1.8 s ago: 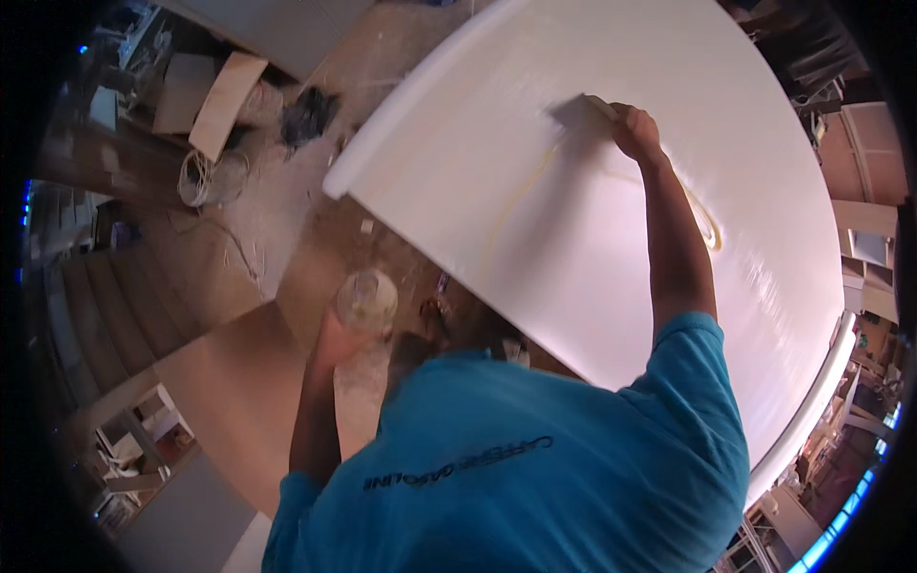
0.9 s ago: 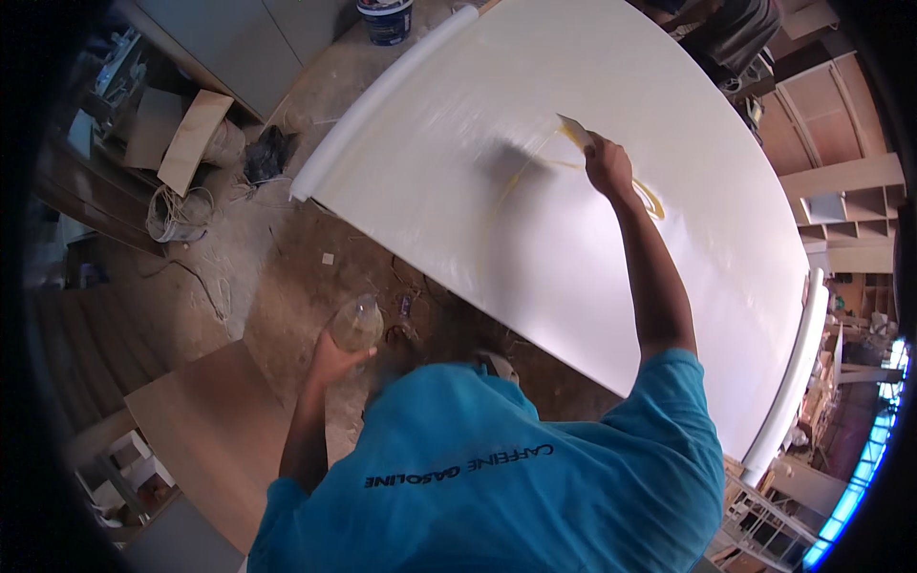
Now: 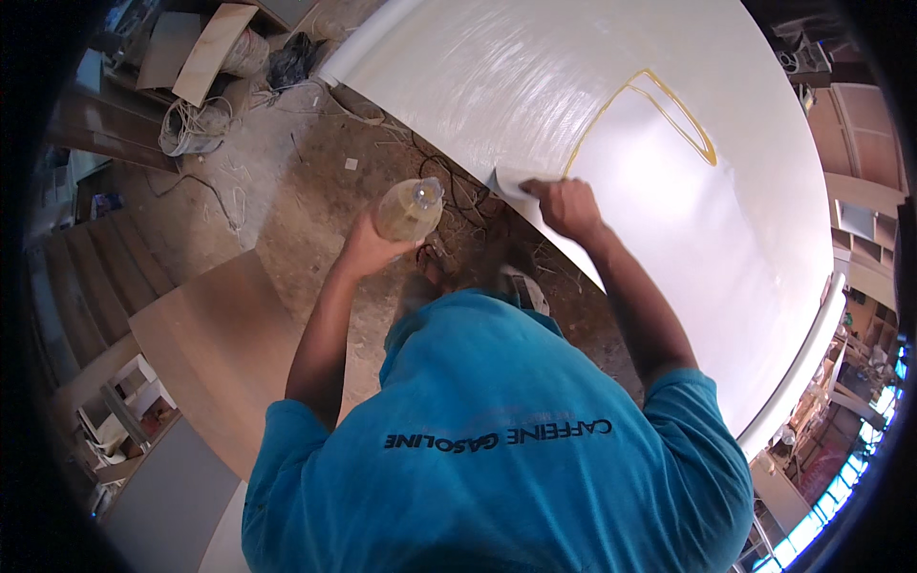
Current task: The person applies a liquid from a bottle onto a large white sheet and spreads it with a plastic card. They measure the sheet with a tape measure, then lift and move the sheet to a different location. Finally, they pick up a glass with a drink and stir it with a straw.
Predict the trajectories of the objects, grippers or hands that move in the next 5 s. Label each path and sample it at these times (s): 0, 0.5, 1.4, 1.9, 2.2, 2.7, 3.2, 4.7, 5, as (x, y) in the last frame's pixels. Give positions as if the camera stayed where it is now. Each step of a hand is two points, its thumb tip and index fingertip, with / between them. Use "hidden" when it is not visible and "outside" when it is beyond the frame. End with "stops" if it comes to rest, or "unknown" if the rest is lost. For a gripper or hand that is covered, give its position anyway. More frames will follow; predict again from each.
clear plastic bottle of yellow glue: (408, 212) (451, 211) (458, 211) (470, 202) (484, 242) (500, 248) (513, 244) (538, 261) (534, 265)
plastic spreader card: (516, 183) (658, 141) (590, 119) (552, 271) (688, 144) (676, 86) (576, 266) (599, 279) (640, 296)
left hand: (421, 241)/(409, 196) (459, 235)/(460, 199) (473, 233)/(464, 196) (481, 229)/(479, 190) (495, 264)/(486, 214) (521, 269)/(501, 231) (522, 270)/(524, 230) (548, 283)/(547, 244) (545, 288)/(537, 238)
right hand: (541, 192)/(530, 185) (670, 161)/(669, 151) (616, 132)/(602, 125) (580, 277)/(566, 264) (698, 160)/(697, 149) (692, 87)/(684, 78) (596, 272)/(591, 263) (617, 287)/(610, 277) (654, 309)/(646, 294)

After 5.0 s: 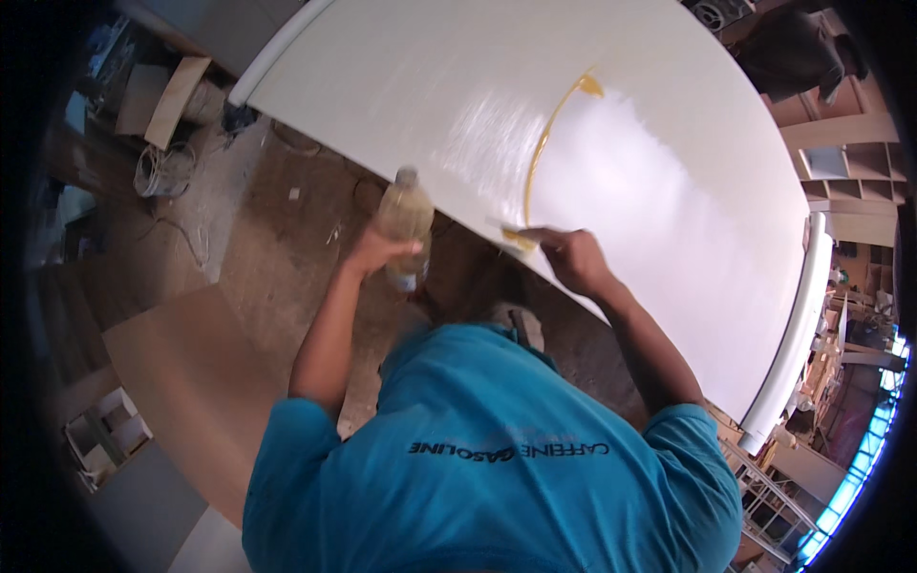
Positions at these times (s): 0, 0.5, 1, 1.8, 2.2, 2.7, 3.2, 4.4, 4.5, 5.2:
clear plastic bottle of yellow glue: (405, 228) (434, 264) (438, 251) (442, 268) (450, 269) (465, 267) (466, 275) (480, 268) (480, 268) (491, 310)
plastic spreader card: (523, 236) (579, 78) (530, 154) (620, 114) (613, 77) (530, 257) (632, 196) (563, 306) (563, 311) (628, 119)
left hand: (418, 248)/(408, 203) (458, 281)/(434, 237) (453, 266)/(440, 231) (461, 288)/(423, 232) (469, 286)/(449, 250) (478, 288)/(443, 216) (480, 296)/(447, 227) (494, 289)/(477, 241) (494, 291)/(477, 243) (508, 323)/(473, 278)
right hand: (546, 248)/(531, 232) (604, 81)/(592, 73) (560, 160)/(546, 157) (636, 129)/(627, 118) (628, 82)/(620, 72) (556, 259)/(539, 254) (647, 216)/(642, 204) (588, 306)/(579, 299) (589, 310)/(578, 303) (656, 125)/(645, 115)

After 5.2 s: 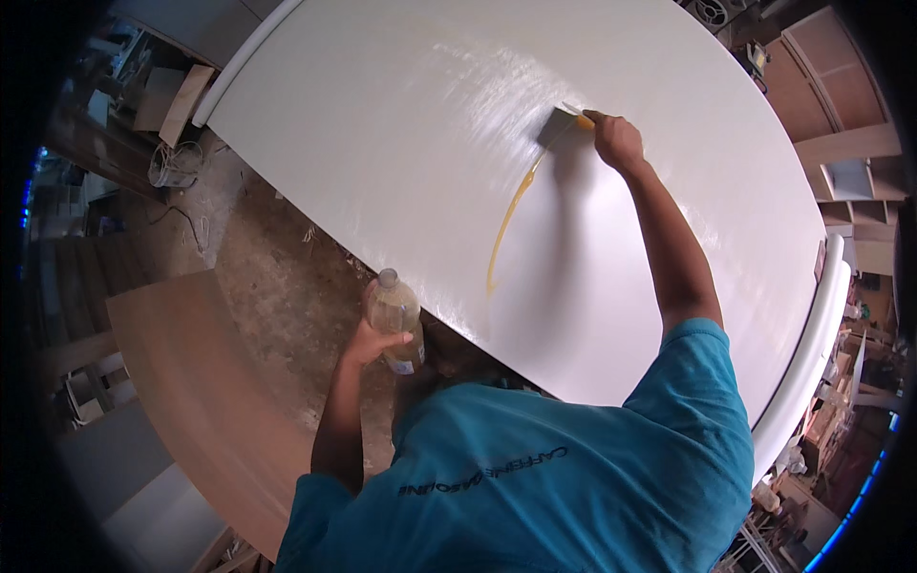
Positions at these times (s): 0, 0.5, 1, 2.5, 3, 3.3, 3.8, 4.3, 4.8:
clear plastic bottle of yellow glue: (396, 319) (406, 309) (407, 310) (432, 326) (442, 354) (446, 352) (462, 339) (469, 371) (480, 379)
plastic spreader card: (572, 117) (491, 269) (532, 326) (545, 354) (624, 161) (621, 165) (539, 379) (668, 215) (640, 188)
left hand: (408, 334)/(386, 285) (419, 331)/(393, 268) (419, 332)/(397, 267) (443, 347)/(423, 289) (456, 374)/(433, 326) (460, 369)/(431, 318) (471, 360)/(453, 304) (481, 391)/(458, 336) (492, 400)/(468, 349)
right hand: (605, 123)/(594, 112) (527, 271)/(509, 265) (554, 340)/(541, 326) (572, 363)/(560, 347) (648, 174)/(637, 159) (641, 175)/(627, 165) (564, 380)/(565, 381) (681, 236)/(674, 220) (658, 199)/(647, 188)

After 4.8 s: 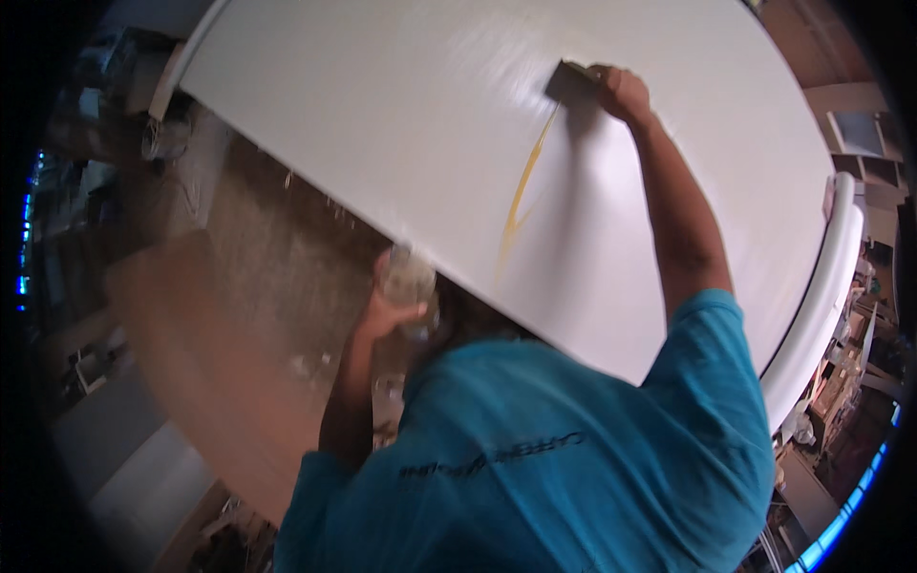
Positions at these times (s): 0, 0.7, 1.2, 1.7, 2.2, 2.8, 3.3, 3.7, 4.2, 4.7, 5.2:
clear plastic bottle of yellow glue: (410, 286) (416, 277) (429, 306) (430, 284) (434, 289) (454, 314) (467, 301) (473, 323) (488, 340) (500, 326) (501, 348)
plastic spreader card: (579, 74) (541, 273) (602, 85) (538, 215) (593, 269) (651, 103) (550, 326) (676, 229) (673, 124) (575, 337) (709, 230)
left hand: (424, 310)/(397, 254) (428, 296)/(408, 235) (446, 325)/(414, 269) (446, 307)/(420, 247) (448, 311)/(424, 249) (472, 335)/(438, 276) (479, 324)/(456, 260) (484, 341)/(462, 281) (503, 359)/(470, 302) (512, 349)/(494, 289) (511, 367)/(494, 313)
right hand: (601, 83)/(589, 75) (566, 293)/(544, 272) (634, 94)/(617, 80) (574, 224)/(561, 220) (612, 288)/(598, 268) (670, 108)/(656, 94) (574, 332)/(564, 322) (689, 257)/(685, 237) (690, 130)/(679, 118) (601, 341)/(587, 332) (720, 253)/(714, 235)

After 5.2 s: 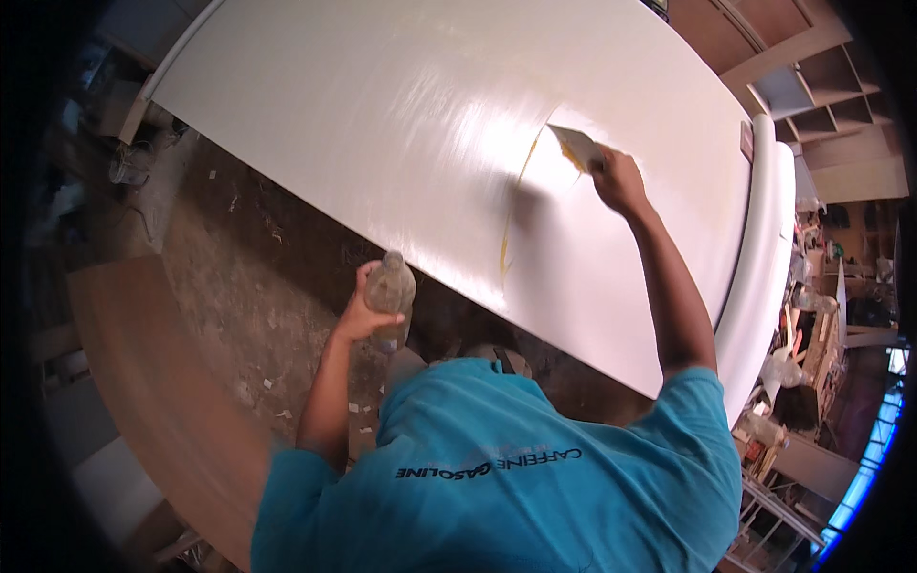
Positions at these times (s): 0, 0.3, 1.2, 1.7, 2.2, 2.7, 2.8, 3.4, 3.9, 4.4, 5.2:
clear plastic bottle of yellow glue: (390, 298) (408, 302) (416, 290) (432, 324) (436, 302) (441, 311) (444, 320) (455, 323) (467, 313) (473, 338) (492, 331)
plastic spreader card: (573, 146) (546, 113) (507, 323) (572, 126) (528, 237) (597, 269) (626, 195) (596, 151) (554, 352) (641, 167) (578, 320)
left hand: (403, 318)/(380, 264) (426, 320)/(395, 270) (429, 313)/(407, 255) (449, 341)/(416, 293) (452, 320)/(423, 269) (456, 332)/(428, 277) (460, 339)/(431, 285) (474, 345)/(439, 295) (482, 336)/(455, 282) (490, 358)/(455, 309) (505, 351)/(478, 297)
right hand: (592, 164)/(582, 151) (574, 113)/(560, 104) (543, 324)/(524, 312) (602, 127)/(588, 117) (560, 244)/(541, 241) (615, 285)/(602, 268) (641, 216)/(630, 197) (619, 156)/(605, 147) (577, 359)/(563, 351) (660, 184)/(648, 168) (604, 324)/(589, 319)

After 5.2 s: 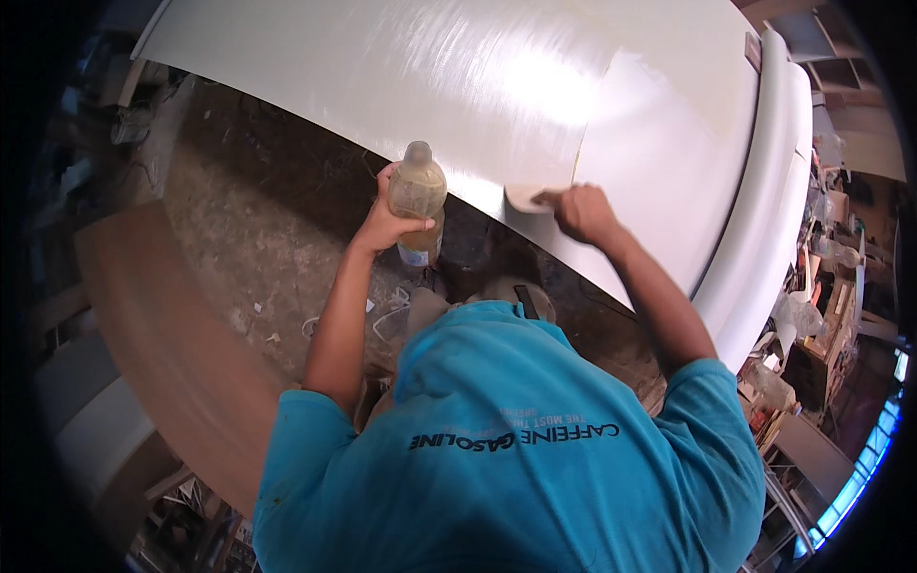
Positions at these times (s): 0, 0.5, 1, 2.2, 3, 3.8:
clear plastic bottle of yellow glue: (417, 201) (422, 218) (451, 241) (459, 242) (467, 230) (463, 259)
plastic spreader card: (527, 198) (629, 106) (621, 47) (639, 73) (576, 295) (661, 75)
left hand: (431, 223)/(404, 165) (436, 239)/(405, 176) (468, 264)/(434, 206) (478, 267)/(441, 208) (481, 257)/(455, 192) (482, 280)/(440, 226)
right hand: (559, 203)/(542, 199) (647, 132)/(637, 114) (640, 45)/(626, 37) (665, 77)/(649, 62) (603, 299)/(590, 290) (678, 83)/(665, 71)

